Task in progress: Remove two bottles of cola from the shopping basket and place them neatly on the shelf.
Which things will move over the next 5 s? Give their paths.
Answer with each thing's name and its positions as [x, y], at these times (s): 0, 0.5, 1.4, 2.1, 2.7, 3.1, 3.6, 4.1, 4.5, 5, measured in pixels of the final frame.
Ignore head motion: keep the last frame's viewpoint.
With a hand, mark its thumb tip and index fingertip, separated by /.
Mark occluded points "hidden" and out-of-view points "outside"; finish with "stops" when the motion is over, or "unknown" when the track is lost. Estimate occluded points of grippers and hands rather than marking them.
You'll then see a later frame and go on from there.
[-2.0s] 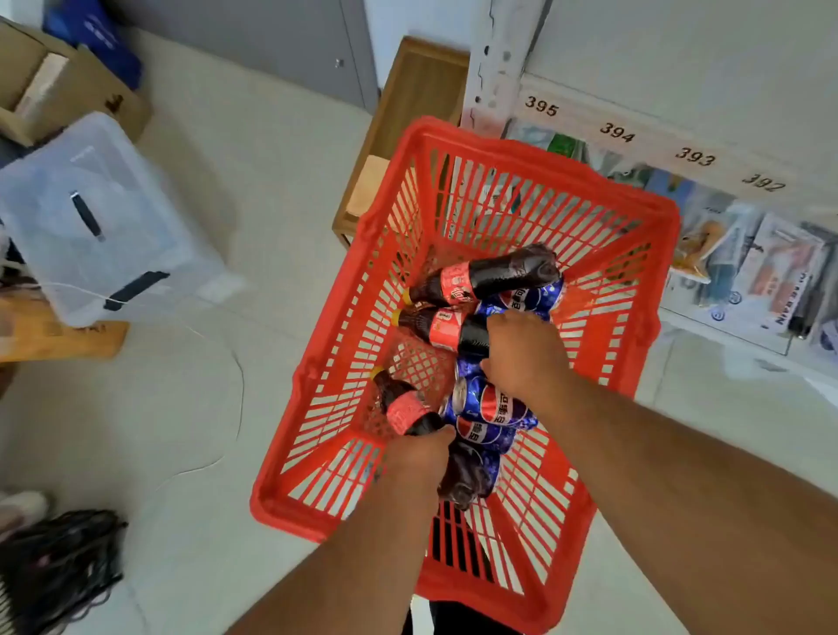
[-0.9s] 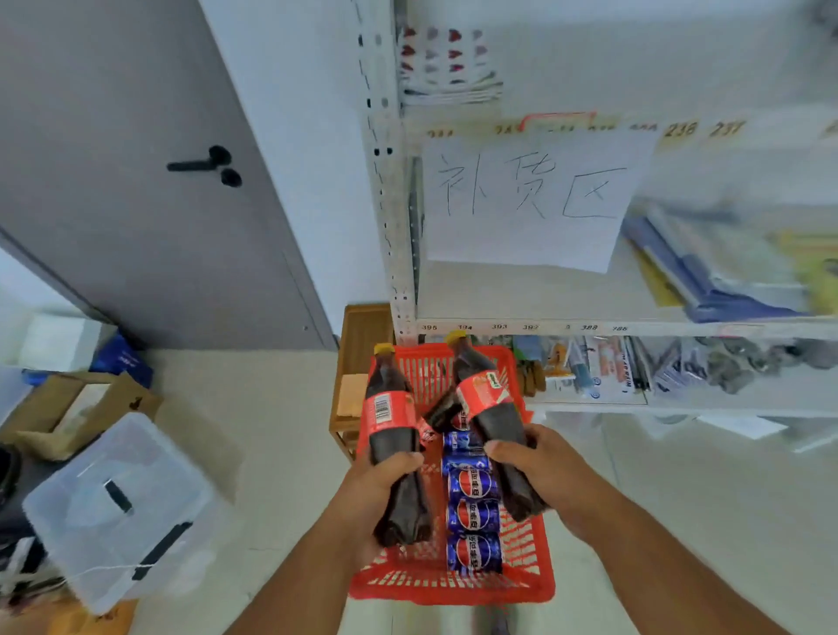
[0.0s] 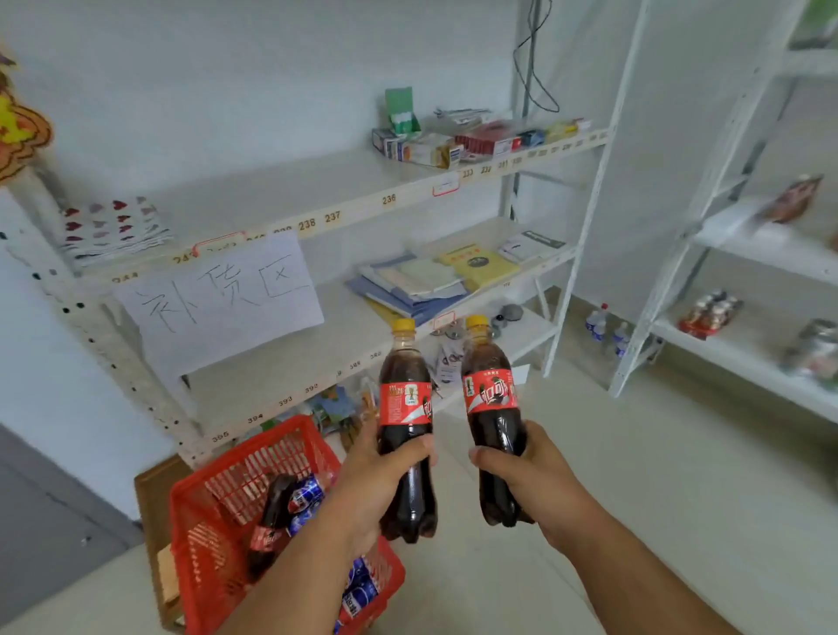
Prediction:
cola bottle with yellow cap: [407, 427] [736, 407] outside outside outside outside outside outside outside outside
cola bottle with yellow cap: [492, 416] outside outside outside outside outside outside outside outside outside
left hand: [440, 441]/[418, 421] [744, 442]/[693, 414] outside outside outside outside outside outside outside outside
right hand: [474, 457]/[491, 446] [759, 450]/[763, 449] outside outside outside outside outside outside outside outside

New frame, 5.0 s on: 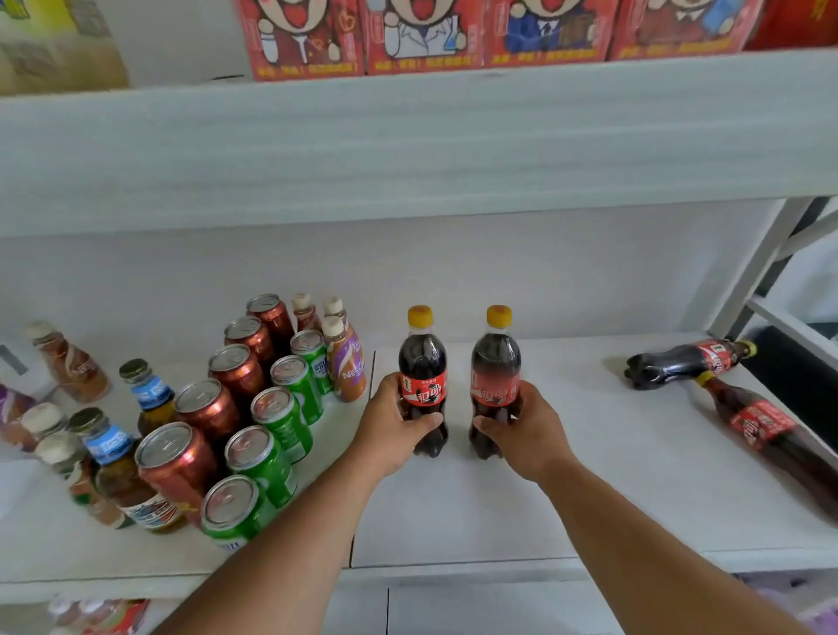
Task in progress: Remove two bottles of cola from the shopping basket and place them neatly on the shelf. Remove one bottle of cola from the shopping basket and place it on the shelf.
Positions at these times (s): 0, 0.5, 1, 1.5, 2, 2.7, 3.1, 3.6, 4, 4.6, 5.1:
cola bottle with yellow cap: [423, 384] [431, 372] [429, 369] [424, 334] [423, 333] [423, 339] [423, 339] hidden hidden hidden hidden
cola bottle with yellow cap: [495, 382] [488, 370] [486, 365] [466, 329] [466, 330] [467, 336] [467, 336] hidden hidden hidden hidden
left hand: [437, 418]/[418, 379] [443, 409]/[429, 371] [446, 419]/[427, 399] [438, 383]/[419, 362] [445, 386]/[423, 362] [413, 491]/[361, 456] outside unknown
right hand: [481, 419]/[497, 394] [476, 410]/[491, 378] [477, 419]/[487, 405] [461, 380]/[469, 368] [463, 383]/[477, 369] [429, 487]/[443, 435] outside/[378, 627] unknown

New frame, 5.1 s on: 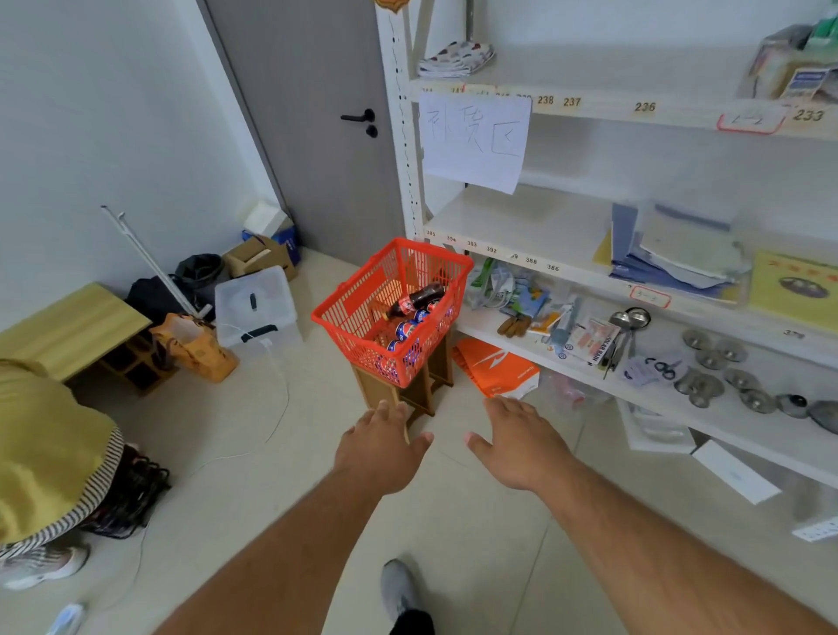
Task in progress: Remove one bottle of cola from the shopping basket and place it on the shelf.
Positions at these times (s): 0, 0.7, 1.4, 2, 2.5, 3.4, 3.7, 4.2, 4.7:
cola bottle with yellow cap: [418, 301] [418, 301] [418, 301] [418, 301] [412, 301] [409, 288] [409, 244] [455, 198] [672, 263]
left hand: [432, 429]/[403, 400] [378, 327]/[362, 321] [397, 287]/[382, 287] [388, 288]/[377, 294] [404, 296]/[392, 306] [404, 280]/[391, 287] [402, 254]/[392, 255] [436, 226]/[439, 211] [629, 303]/[642, 283]
right hand: [467, 429]/[488, 391] [402, 326]/[418, 306] [417, 277]/[427, 265] [410, 276]/[415, 265] [414, 295]/[416, 287] [403, 283]/[406, 277] [396, 244]/[398, 235] [426, 193]/[438, 187] [622, 252]/[648, 242]

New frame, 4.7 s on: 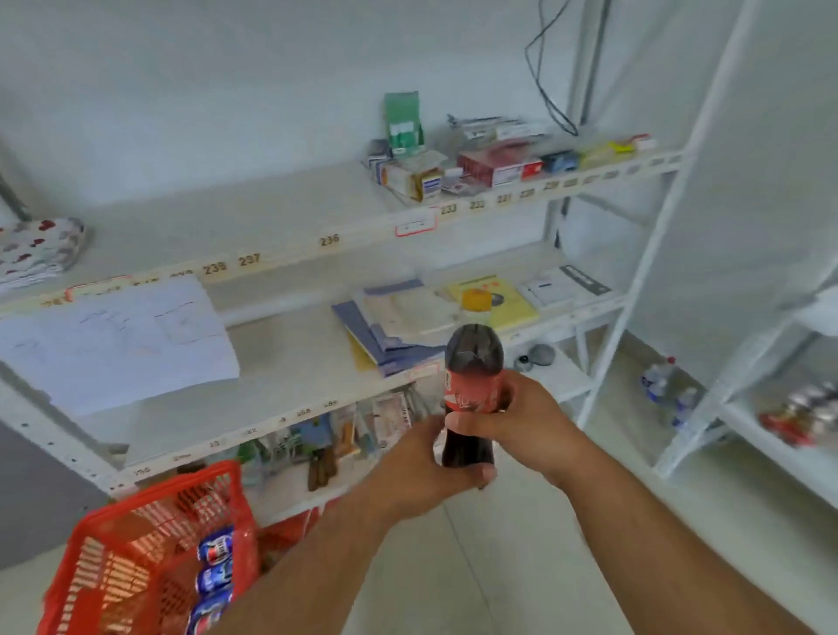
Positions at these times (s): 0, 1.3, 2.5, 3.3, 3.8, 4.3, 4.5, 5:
cola bottle with yellow cap: [473, 386] outside hidden hidden outside outside outside outside
left hand: [492, 467]/[473, 426] outside unknown
right hand: [448, 424]/[454, 392] outside unknown

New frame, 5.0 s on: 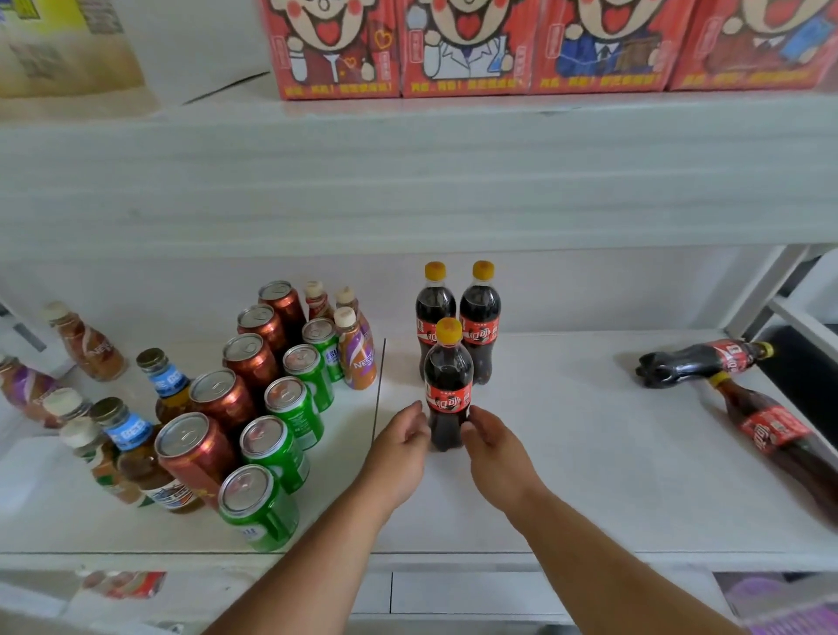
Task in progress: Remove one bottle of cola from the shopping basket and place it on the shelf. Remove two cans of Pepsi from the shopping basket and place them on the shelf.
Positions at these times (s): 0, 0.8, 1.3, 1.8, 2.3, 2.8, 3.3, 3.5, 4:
cola bottle with yellow cap: [448, 386] [438, 357] [438, 356] [437, 358] [437, 358] hidden hidden hidden hidden
left hand: [427, 426]/[423, 401] [425, 393]/[432, 365] [427, 397]/[425, 365] [415, 424]/[389, 392] [382, 614]/[330, 580] unknown
right hand: [469, 425]/[460, 411] [459, 380]/[450, 367] [453, 381]/[449, 367] [440, 416]/[443, 409] [401, 578]/[388, 538] unknown

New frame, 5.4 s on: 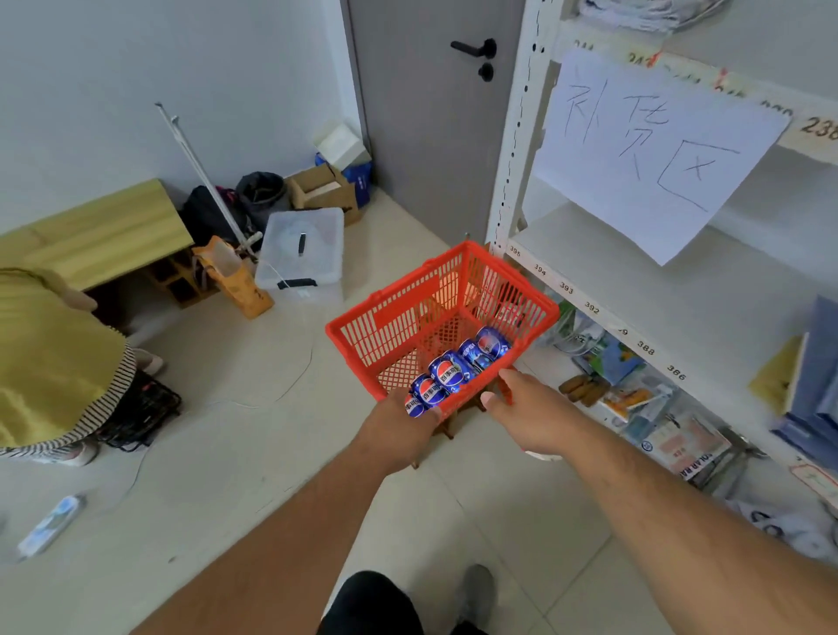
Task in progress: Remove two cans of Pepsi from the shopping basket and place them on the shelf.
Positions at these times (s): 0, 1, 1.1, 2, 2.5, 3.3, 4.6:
blue Pepsi can: [448, 373] [448, 373] [448, 373] [437, 369] [410, 369] [409, 308] [595, 298]
blue Pepsi can: [462, 364] [462, 364] [462, 364] [462, 364] [453, 376] [454, 307] [677, 337]
left hand: [439, 402]/[426, 394] [452, 363]/[445, 374] [452, 361]/[441, 374] [458, 361]/[425, 390] [432, 368]/[419, 383] [429, 318]/[409, 315] [615, 341]/[592, 296]
right hand: [486, 393]/[494, 392] [461, 338]/[468, 337] [466, 338]/[469, 339] [463, 353]/[472, 353] [451, 390]/[464, 385] [446, 316]/[446, 320] [635, 345]/[658, 331]

